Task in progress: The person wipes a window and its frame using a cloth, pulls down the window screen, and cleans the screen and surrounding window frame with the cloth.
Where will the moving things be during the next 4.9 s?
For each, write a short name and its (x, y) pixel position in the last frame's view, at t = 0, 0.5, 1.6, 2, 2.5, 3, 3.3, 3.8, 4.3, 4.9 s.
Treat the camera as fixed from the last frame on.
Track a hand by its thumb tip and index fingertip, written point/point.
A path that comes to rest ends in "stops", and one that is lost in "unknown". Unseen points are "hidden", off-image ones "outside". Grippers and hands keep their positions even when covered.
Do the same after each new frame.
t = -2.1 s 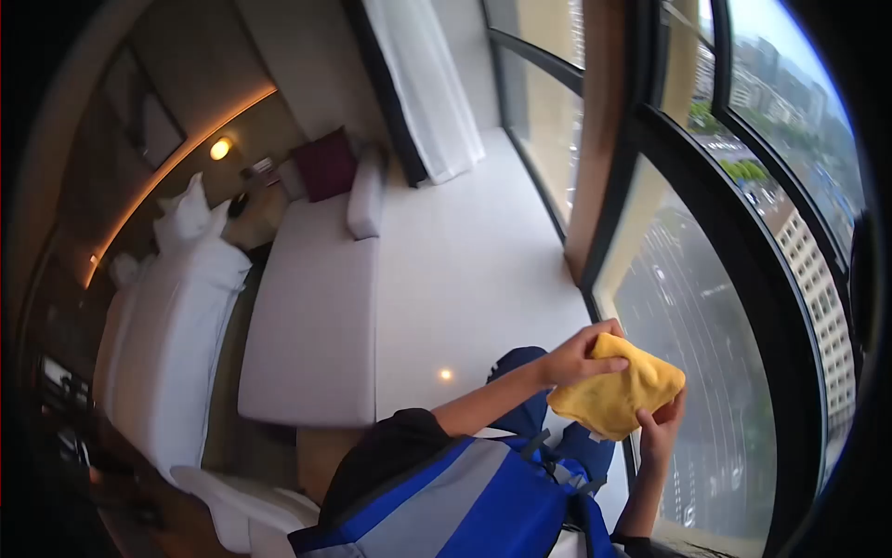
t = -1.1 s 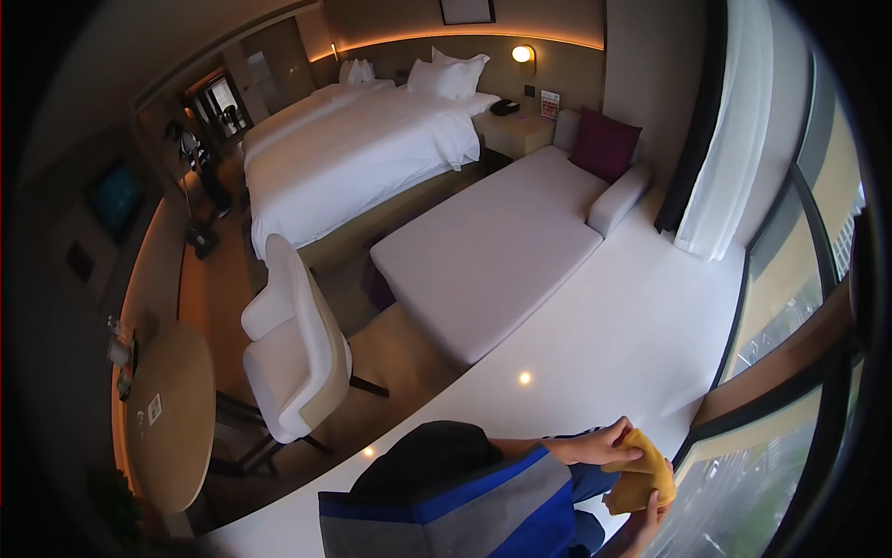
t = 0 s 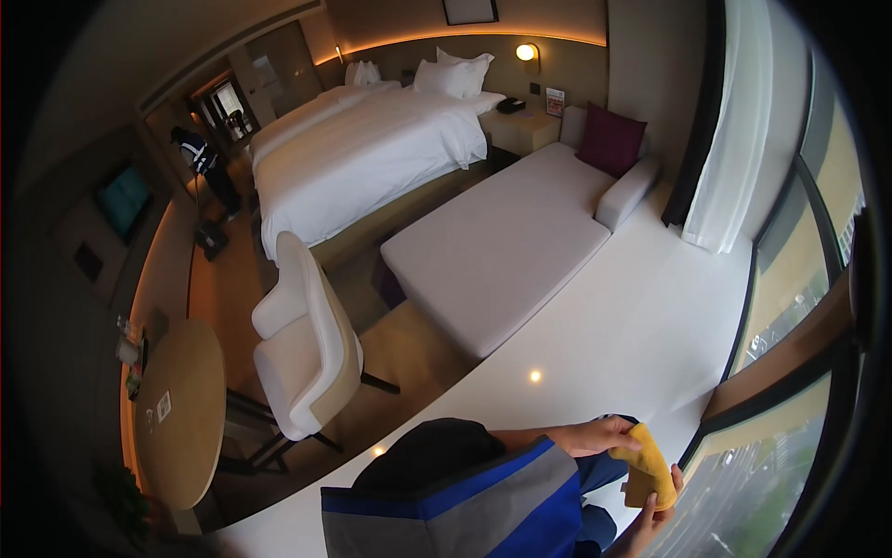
left hand: (640, 445)/(648, 447) (648, 464)/(661, 439) unknown

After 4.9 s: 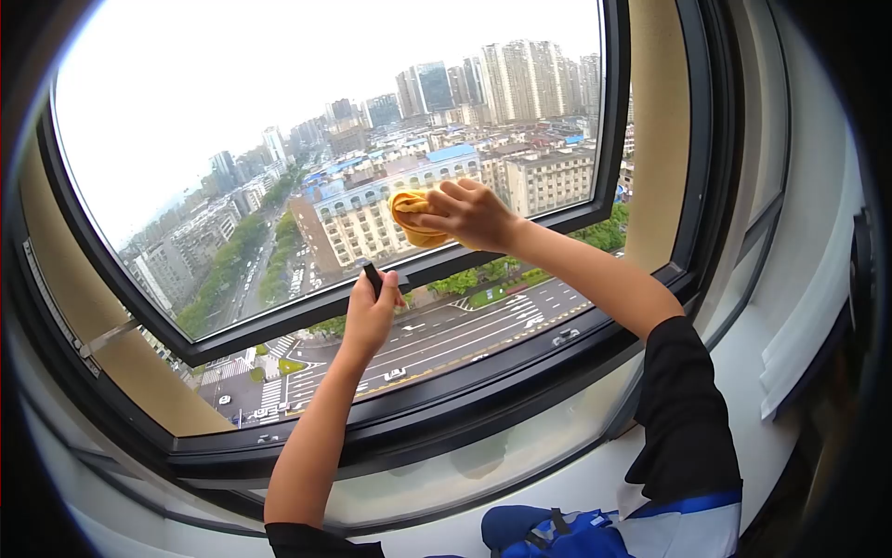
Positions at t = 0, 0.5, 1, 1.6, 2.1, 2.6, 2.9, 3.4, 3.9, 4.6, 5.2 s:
yellow cleaning cloth: (417, 219) (243, 269) (104, 210) (281, 6) outside (124, 43) (74, 104) hidden hidden (148, 193) (89, 140)
left hand: (393, 270)/(392, 285) (378, 355)/(370, 308) (239, 418)/(237, 405) unknown
right hand: (435, 222)/(419, 216) (253, 270)/(237, 278) (114, 211)/(87, 201) unknown

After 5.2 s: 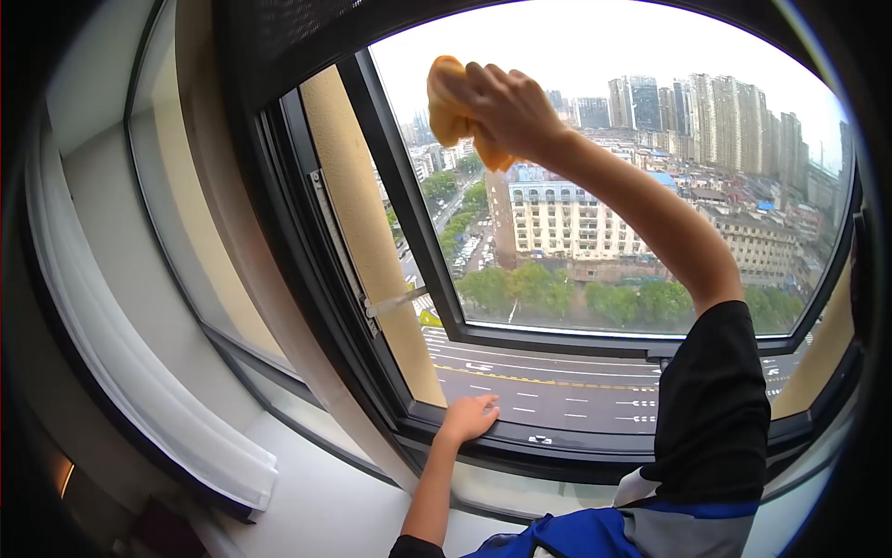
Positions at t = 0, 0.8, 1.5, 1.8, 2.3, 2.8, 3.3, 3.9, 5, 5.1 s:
yellow cleaning cloth: (459, 112) (691, 497) (777, 418) (768, 426) (764, 429) (833, 409) hidden hidden hidden hidden
dark mesh window screen: (300, 28) (300, 28) (300, 28) (300, 28) (300, 28) (667, 5) (682, 2) (694, 30) stops
left hand: (496, 410)/(495, 397) (485, 398)/(484, 389) (606, 444)/(600, 443) (598, 456)/(594, 454) (629, 415)/(622, 404) (758, 9)/(768, 41) unknown
right hand: (465, 128)/(443, 97) (699, 498)/(712, 487) (786, 416)/(796, 393) (777, 417)/(781, 398) (771, 415)/(770, 404) unknown

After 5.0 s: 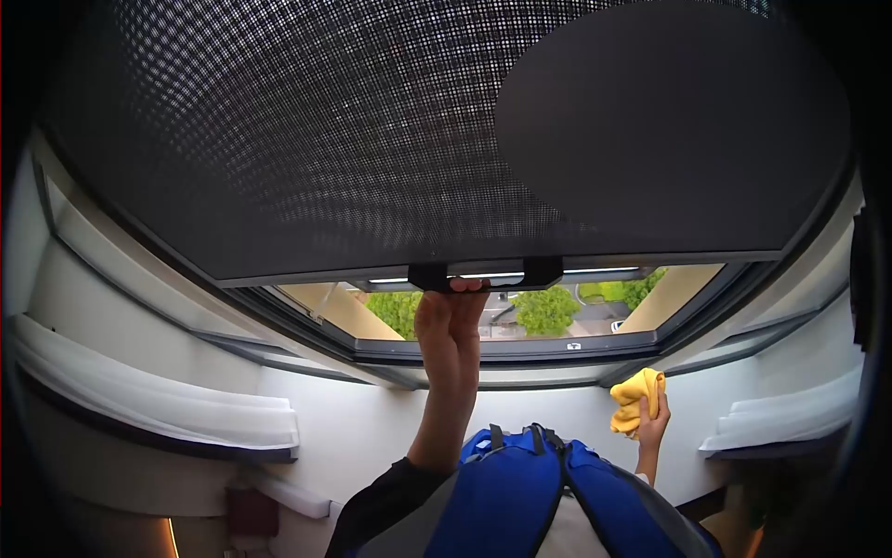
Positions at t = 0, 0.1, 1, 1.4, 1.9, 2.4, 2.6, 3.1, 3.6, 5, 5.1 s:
dark mesh window screen: (460, 146) (455, 150) (447, 151) (579, 151) (603, 177) (533, 224) (544, 237) (526, 265) (528, 290) (519, 296) (519, 297)
left hand: (431, 299)/(450, 282) (429, 300)/(449, 284) (423, 298)/(446, 289) (421, 305)/(439, 284) (426, 277)/(450, 279) (459, 333)/(476, 337) (464, 340)/(478, 342) (481, 345)/(492, 339) (494, 348)/(500, 346) stops

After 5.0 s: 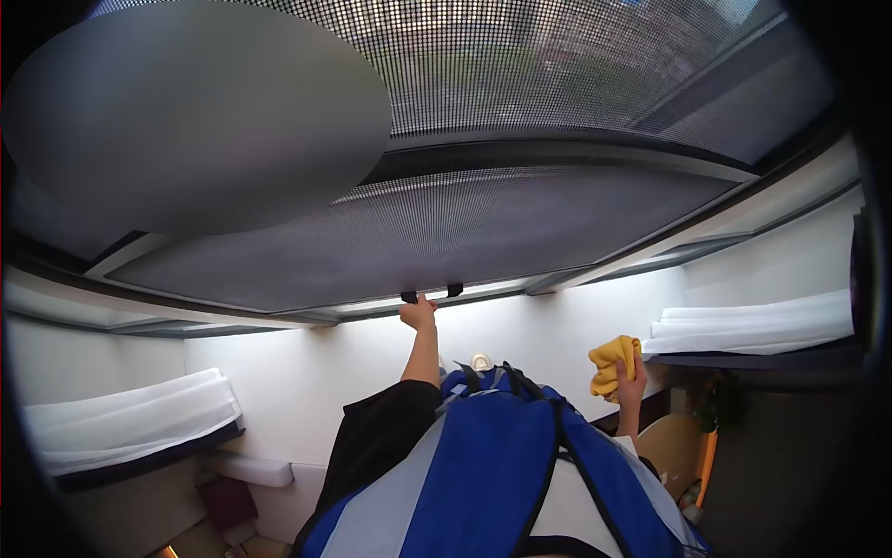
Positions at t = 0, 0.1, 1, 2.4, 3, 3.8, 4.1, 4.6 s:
yellow cleaning cloth: (613, 365) (613, 365) (481, 345) (403, 436) (403, 438) (395, 438) (390, 438) (383, 441)
dark mesh window screen: (439, 230) (439, 232) (411, 236) (395, 229) (382, 237) (370, 244) (369, 246) (400, 235)
left hand: (421, 293)/(426, 302) (421, 294)/(425, 302) (441, 343)/(454, 323) (383, 436)/(389, 425) (383, 437)/(389, 427) (374, 439)/(379, 428) (370, 439)/(373, 428) (361, 440)/(366, 430)
right hand: (620, 361)/(629, 349) (621, 360)/(629, 349) (495, 341)/(490, 322) (421, 310)/(428, 301) (417, 311)/(428, 305) (424, 311)/(438, 310) (432, 314)/(440, 305) (434, 305)/(439, 297)

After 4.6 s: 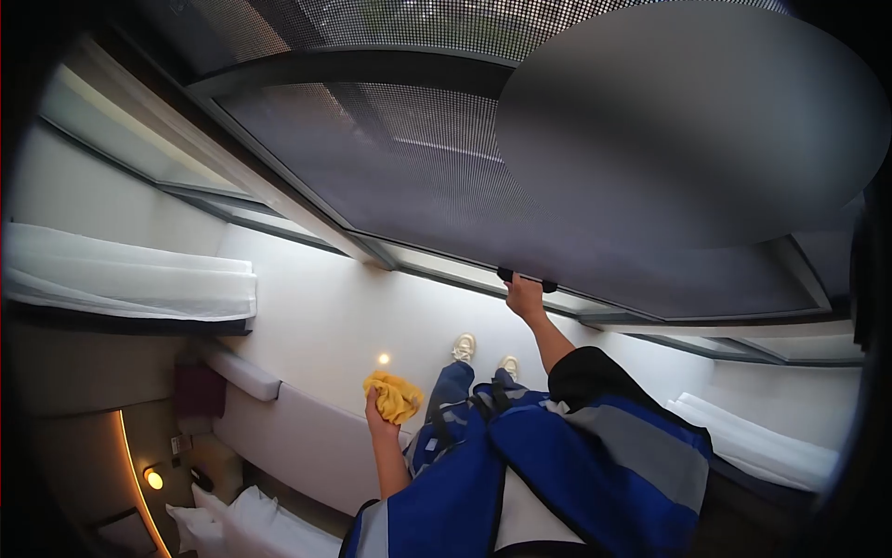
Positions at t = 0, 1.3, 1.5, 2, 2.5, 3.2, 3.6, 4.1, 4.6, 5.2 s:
yellow cleaning cloth: (393, 398) (378, 386) (379, 387) (378, 388) (380, 386) (589, 387) (591, 386) (586, 383) (588, 384) (580, 390)
dark mesh window screen: (509, 195) (695, 272) (731, 311) (719, 310) (696, 278) (705, 264) (708, 262) (700, 260) (707, 256) (708, 249)
left hand: (371, 386)/(381, 378) (359, 375)/(371, 363) (358, 376)/(370, 363) (360, 375)/(371, 363) (361, 371)/(375, 359) (591, 393)/(620, 356) (598, 393)/(622, 354) (601, 387)/(615, 338) (605, 388)/(619, 333) (593, 394)/(614, 340)
right hand: (507, 283)/(515, 277) (616, 374)/(628, 373) (651, 410)/(665, 405) (636, 406)/(649, 406) (629, 382)/(641, 382) (633, 392)/(650, 386) (635, 388)/(650, 386) (633, 384)/(646, 378) (632, 377)/(648, 375) (629, 376)/(645, 378)

